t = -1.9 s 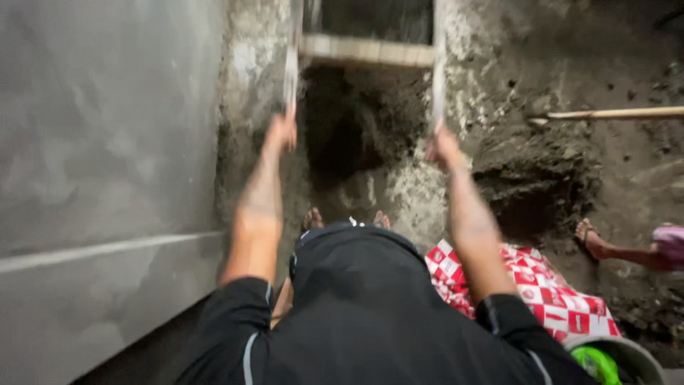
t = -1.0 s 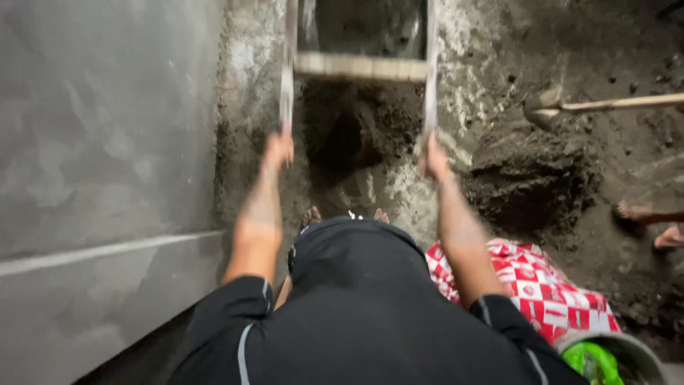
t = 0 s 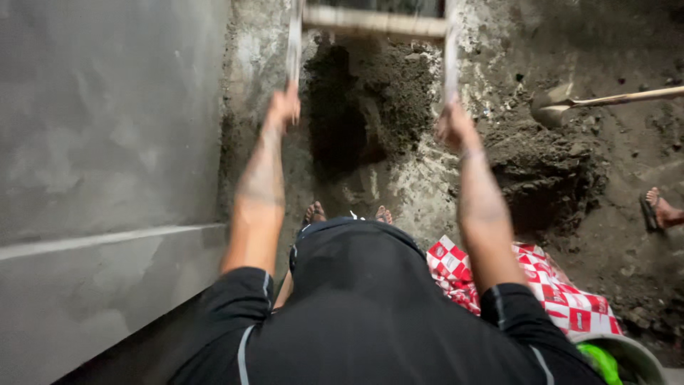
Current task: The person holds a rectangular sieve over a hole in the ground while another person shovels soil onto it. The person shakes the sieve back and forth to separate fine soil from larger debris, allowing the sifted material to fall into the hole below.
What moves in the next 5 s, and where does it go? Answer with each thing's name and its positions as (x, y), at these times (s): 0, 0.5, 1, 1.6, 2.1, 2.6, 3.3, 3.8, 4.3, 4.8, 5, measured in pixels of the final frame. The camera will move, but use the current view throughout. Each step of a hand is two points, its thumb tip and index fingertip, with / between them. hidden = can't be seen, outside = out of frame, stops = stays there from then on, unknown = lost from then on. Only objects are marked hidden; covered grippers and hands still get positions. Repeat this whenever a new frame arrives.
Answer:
wooden-framed mesh sieve: (374, 15) (369, 71) (375, 5) (363, 73) (378, 25) (373, 54) (373, 59) outside (379, 49) outside (376, 41)
left hand: (296, 80)/(300, 111) (295, 187)/(299, 209) (298, 55)/(300, 89) (292, 183)/(294, 204) (299, 87)/(303, 121) (300, 169)/(301, 182) (306, 189)/(307, 213) (300, 44)/(300, 78) (306, 181)/(308, 204) (303, 50)/(306, 81) (306, 163)/(308, 182)
right hand: (449, 102)/(440, 121) (424, 200)/(411, 218) (439, 77)/(441, 95) (418, 194)/(406, 215) (459, 101)/(444, 123) (431, 174)/(419, 197) (429, 199)/(416, 220) (470, 58)/(455, 81) (437, 194)/(418, 211) (478, 58)/(464, 80) (437, 180)/(434, 187)

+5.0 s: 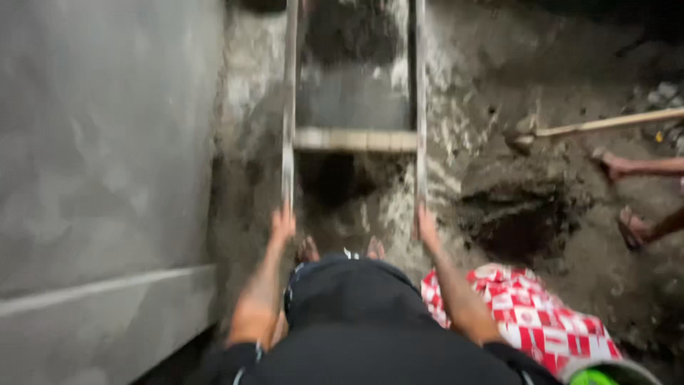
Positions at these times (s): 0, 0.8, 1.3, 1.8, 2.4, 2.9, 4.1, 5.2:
wooden-framed mesh sieve: (355, 77) (364, 51) (360, 106) (363, 76) (363, 68) (364, 108) (359, 95) (363, 73)
left hand: (291, 191)/(295, 210) (293, 111)/(295, 134) (311, 220)/(300, 223) (292, 140)/(295, 163) (293, 135)/(294, 155) (297, 211)/(299, 231) (295, 204)/(298, 226) (293, 148)/(296, 172)
right hand: (420, 204)/(418, 210) (440, 119)/(434, 130) (417, 214)/(413, 229) (433, 146)/(422, 167) (430, 155)/(428, 149) (426, 216)/(415, 235) (417, 212)/(409, 229) (421, 169)/(423, 168)

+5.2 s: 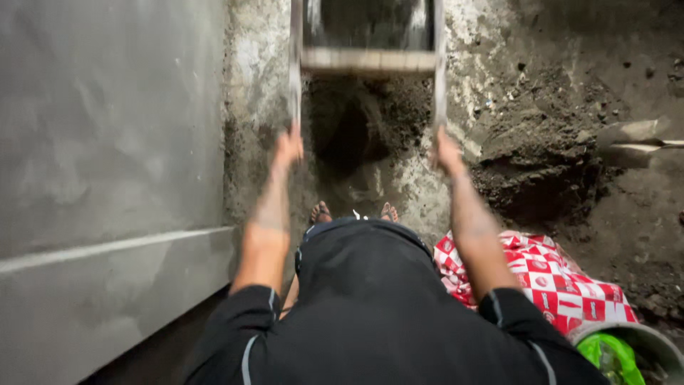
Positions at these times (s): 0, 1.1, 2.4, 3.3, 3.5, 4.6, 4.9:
wooden-framed mesh sieve: (368, 35) (369, 16) (369, 81) (374, 77) (372, 84) (373, 60) (399, 18)
left hand: (297, 120)/(301, 144) (289, 75)/(295, 111) (302, 190)/(308, 208) (305, 178)/(310, 202) (307, 200)/(313, 222) (308, 173)/(313, 188) (295, 62)/(303, 95)
right hand: (431, 138)/(433, 137) (454, 83)/(439, 99) (435, 193)/(423, 219) (439, 181)/(435, 198) (437, 208)/(426, 227) (438, 175)/(429, 197) (469, 67)/(454, 89)

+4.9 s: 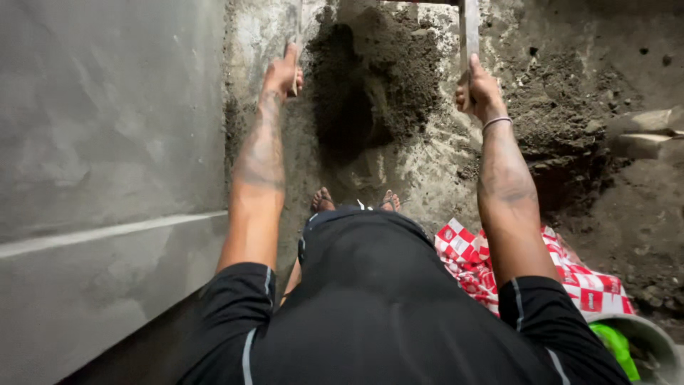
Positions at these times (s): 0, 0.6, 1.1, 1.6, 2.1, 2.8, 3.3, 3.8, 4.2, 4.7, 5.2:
wooden-framed mesh sieve: (401, 2) (371, 49) outside (377, 28) outside outside (375, 46) outside (377, 50) outside (381, 31)
left hand: (293, 45)/(301, 80) (305, 174)/(310, 199) (296, 83)/(303, 113) (308, 155)/(308, 172) (302, 83)/(307, 107) (295, 39)/(300, 73) (303, 182)/(309, 204) (292, 29)/(296, 45) (306, 177)/(310, 199) (298, 43)/(303, 78) (309, 177)/(314, 201)
right hand: (471, 56)/(455, 78) (430, 182)/(424, 197) (455, 93)/(440, 103) (439, 162)/(426, 184) (447, 100)/(444, 112) (458, 53)/(457, 81) (432, 193)/(423, 205) (473, 45)/(459, 63) (436, 188)/(423, 203) (468, 49)/(454, 77) (435, 188)/(423, 203)

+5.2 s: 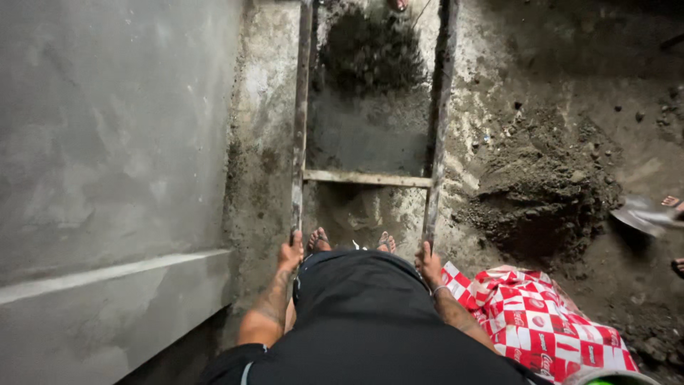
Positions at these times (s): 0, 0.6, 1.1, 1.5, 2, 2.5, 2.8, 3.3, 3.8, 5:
wooden-framed mesh sieve: (372, 94) (376, 49) (374, 96) (377, 63) (370, 111) (378, 56) (371, 101) (371, 42) (374, 107) (306, 76)
left hand: (301, 225)/(305, 248) (298, 123)/(304, 151) (301, 216)/(305, 239) (297, 113)/(299, 139) (298, 235)/(302, 258) (293, 116)/(300, 149) (297, 237)/(302, 261) (295, 105)/(297, 128) (303, 230)/(306, 254) (231, 177)/(234, 194)
right hand: (425, 238)/(413, 252) (449, 128)/(437, 149) (426, 228)/(417, 245) (454, 131)/(447, 146) (427, 243)/(414, 260) (455, 127)/(448, 146) (425, 249)/(412, 269) (440, 122)/(435, 141) (435, 240)/(420, 257) (356, 198)/(366, 200)

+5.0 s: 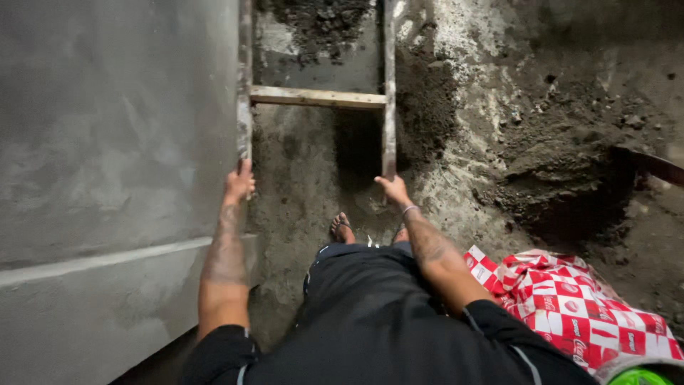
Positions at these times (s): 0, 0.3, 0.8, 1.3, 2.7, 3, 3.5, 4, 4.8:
wooden-framed mesh sieve: (317, 53) (333, 62) (553, 31) (384, 42) (392, 39) (394, 38) (390, 35) (395, 37) (393, 40)
left hand: (249, 157)/(253, 173) (266, 171)/(267, 183) (445, 175)/(434, 181) (315, 158)/(307, 166) (329, 169)/(325, 180) (334, 168)/(329, 178) (329, 166)/(324, 176) (333, 167)/(329, 178) (332, 169)/(327, 181)
right hand: (372, 176)/(382, 177) (384, 186)/(391, 189) (561, 204)/(561, 206) (421, 184)/(427, 192) (445, 186)/(449, 190) stops

